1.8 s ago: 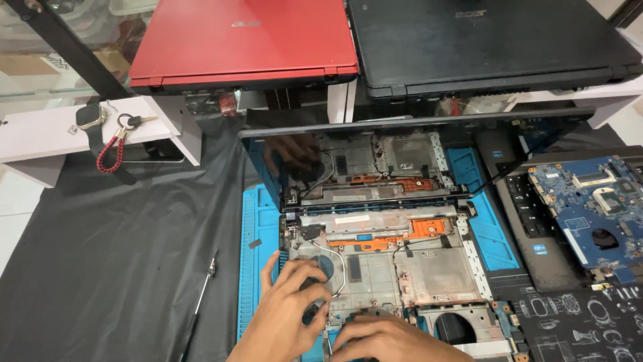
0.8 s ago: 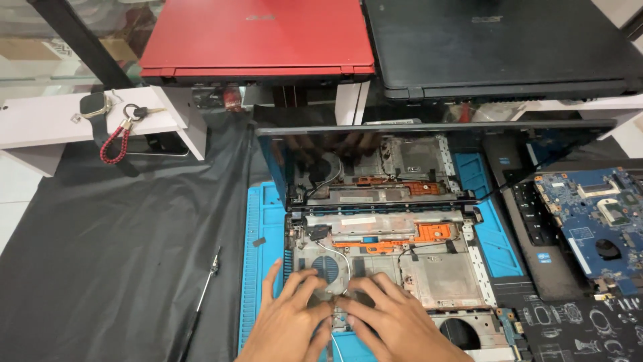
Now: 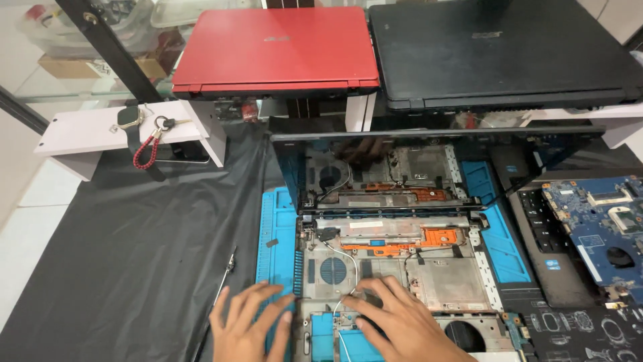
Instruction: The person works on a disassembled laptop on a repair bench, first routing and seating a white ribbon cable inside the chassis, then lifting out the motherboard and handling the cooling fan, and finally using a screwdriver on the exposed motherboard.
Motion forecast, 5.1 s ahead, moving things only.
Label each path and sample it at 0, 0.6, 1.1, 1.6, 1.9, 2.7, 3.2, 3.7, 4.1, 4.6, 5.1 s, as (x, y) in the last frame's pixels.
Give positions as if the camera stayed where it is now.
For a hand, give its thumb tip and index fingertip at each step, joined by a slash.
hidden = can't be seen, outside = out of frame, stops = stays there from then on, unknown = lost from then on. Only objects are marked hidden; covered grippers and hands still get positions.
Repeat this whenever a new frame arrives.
open disassembled laptop chassis with screen: (398, 242) (398, 242) (401, 243) (392, 242) (392, 242) (387, 237) stops
blue motherboard: (605, 236) (605, 236) (605, 236) (605, 236) (605, 236) (605, 236) (605, 236) (605, 236) (603, 244) (603, 239) (568, 235)
left hand: (285, 314)/(288, 298) (296, 300)/(286, 272) (315, 249)/(299, 225) (304, 246)/(296, 250) (302, 247)/(296, 251) (296, 243)/(290, 246) (328, 241)/(323, 241) (506, 263)/(501, 252) (588, 276)/(582, 253) (600, 272)/(586, 251) (552, 264)/(548, 240)
right hand: (360, 322)/(346, 301) (437, 268)/(436, 250) (513, 221)/(529, 218) (483, 227)/(491, 209) (483, 225)/(492, 205) (478, 222)/(487, 202) (511, 223)/(510, 205) outside outside outside outside

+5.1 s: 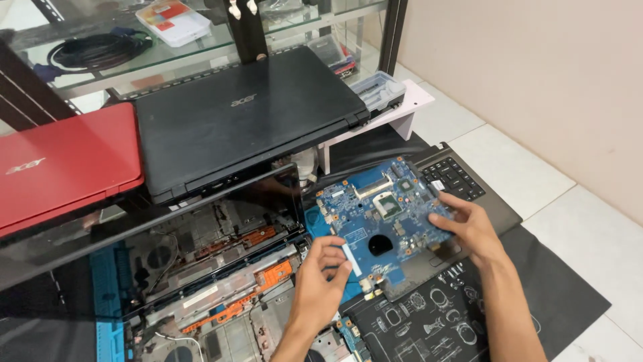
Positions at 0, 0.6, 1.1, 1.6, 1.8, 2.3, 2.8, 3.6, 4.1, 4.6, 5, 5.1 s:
blue motherboard: (384, 220) (379, 282) (291, 345) outside outside outside outside outside (245, 350) (256, 347) stops
left hand: (350, 266)/(343, 244) (304, 339)/(298, 304) outside outside outside outside outside outside outside outside outside outside
right hand: (433, 220)/(434, 197) (440, 247)/(440, 246) (345, 322)/(345, 320) (265, 343)/(262, 326) (256, 346)/(258, 328) (258, 351)/(254, 327) (261, 351)/(254, 328) (279, 357)/(272, 329) (298, 336)/(294, 312) (310, 335)/(308, 311) (310, 331)/(307, 309) (312, 328)/(308, 305)

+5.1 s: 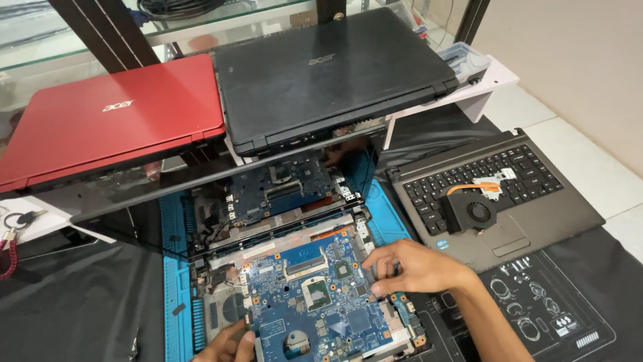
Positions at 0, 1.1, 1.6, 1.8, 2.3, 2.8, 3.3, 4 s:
black cooling fan with copper heat pipe: (471, 206) (474, 203) (470, 201) (461, 202) (448, 211) (422, 235) (322, 289) (290, 321)
left hand: (249, 330)/(241, 323) (455, 221)/(450, 203) (448, 221)/(441, 203) (437, 222)/(431, 205) (425, 228)/(419, 209) (398, 246)/(383, 225) (295, 297)/(287, 266) (281, 361)/(260, 287)
right hand: (375, 294)/(368, 273) (498, 198)/(509, 181) (489, 202)/(501, 179) (485, 198)/(494, 182) (465, 198)/(463, 206) (444, 215)/(433, 210) (379, 251)/(369, 245) (346, 276)/(340, 255)

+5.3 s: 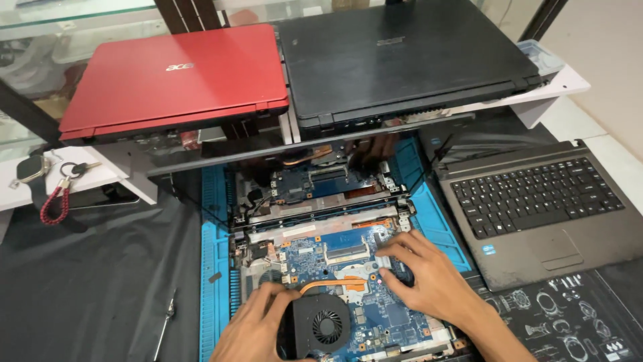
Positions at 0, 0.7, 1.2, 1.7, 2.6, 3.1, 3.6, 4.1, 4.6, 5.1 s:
black cooling fan with copper heat pipe: (321, 318) (337, 323) stops
screwdriver with dark handle: (165, 327) (165, 327) (163, 346) (185, 313) (290, 261) (314, 247) (318, 246) (324, 244) (329, 245) (348, 254)
left hand: (314, 357)/(296, 292) (257, 315)/(247, 295) outside (170, 331)/(160, 328) (298, 270)/(285, 260) (317, 251)/(310, 248) (321, 249)/(316, 244) (328, 252)/(322, 241) (336, 251)/(326, 245) (351, 269)/(341, 263)
right hand: (382, 275)/(384, 259) (373, 276)/(370, 262) (374, 274)/(369, 262) (375, 273)/(373, 265) (397, 269)/(392, 252) (395, 271)/(394, 254) (396, 268)/(396, 253) (398, 268)/(398, 252) (395, 271)/(394, 255) (394, 270)/(392, 254)

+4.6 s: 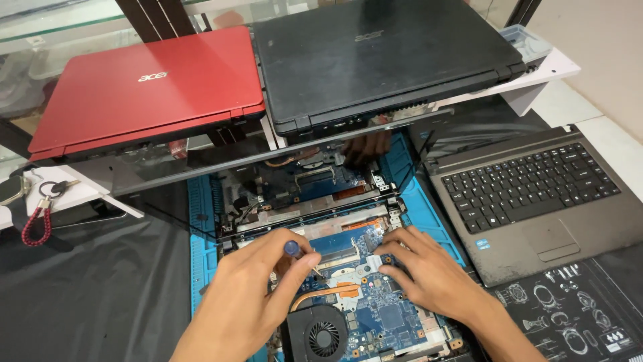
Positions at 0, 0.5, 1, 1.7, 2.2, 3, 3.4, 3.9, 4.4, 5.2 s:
screwdriver with dark handle: (301, 256) (318, 266) (330, 276) hidden hidden hidden hidden hidden hidden hidden
left hand: (315, 259)/(305, 253) (329, 277)/(320, 271) (321, 280)/(322, 268) (326, 298)/(330, 267) (326, 287)/(318, 272) (330, 284)/(313, 274) (334, 277)/(320, 271) (310, 289)/(300, 281) (330, 292)/(318, 285) (336, 283)/(321, 276)
right hand: (383, 272)/(382, 255) (383, 271)/(380, 254) (381, 272)/(381, 252) (374, 275)/(370, 256) (373, 277)/(370, 260) stops

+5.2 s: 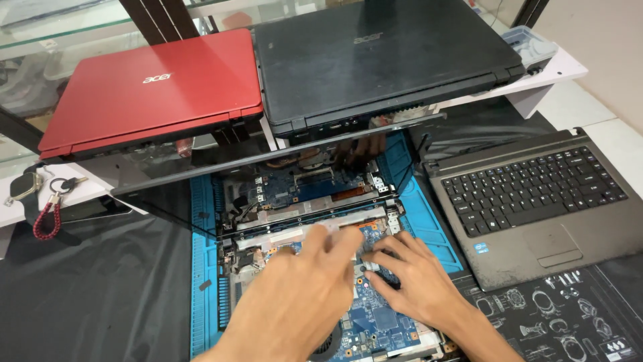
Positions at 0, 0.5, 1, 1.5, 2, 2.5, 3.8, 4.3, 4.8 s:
left hand: (332, 280)/(318, 273) (316, 283)/(302, 283) (318, 287)/(301, 283) (313, 288)/(295, 288) (312, 288)/(296, 281) (310, 280)/(302, 273) (342, 279)/(330, 267) (344, 284)/(339, 273) (364, 279)/(350, 266)
right hand: (370, 279)/(368, 262) (370, 278)/(366, 262) (368, 280)/(365, 265) (364, 284)/(361, 274) (366, 284)/(360, 274) (366, 283)/(363, 272) (380, 277)/(374, 259) stops

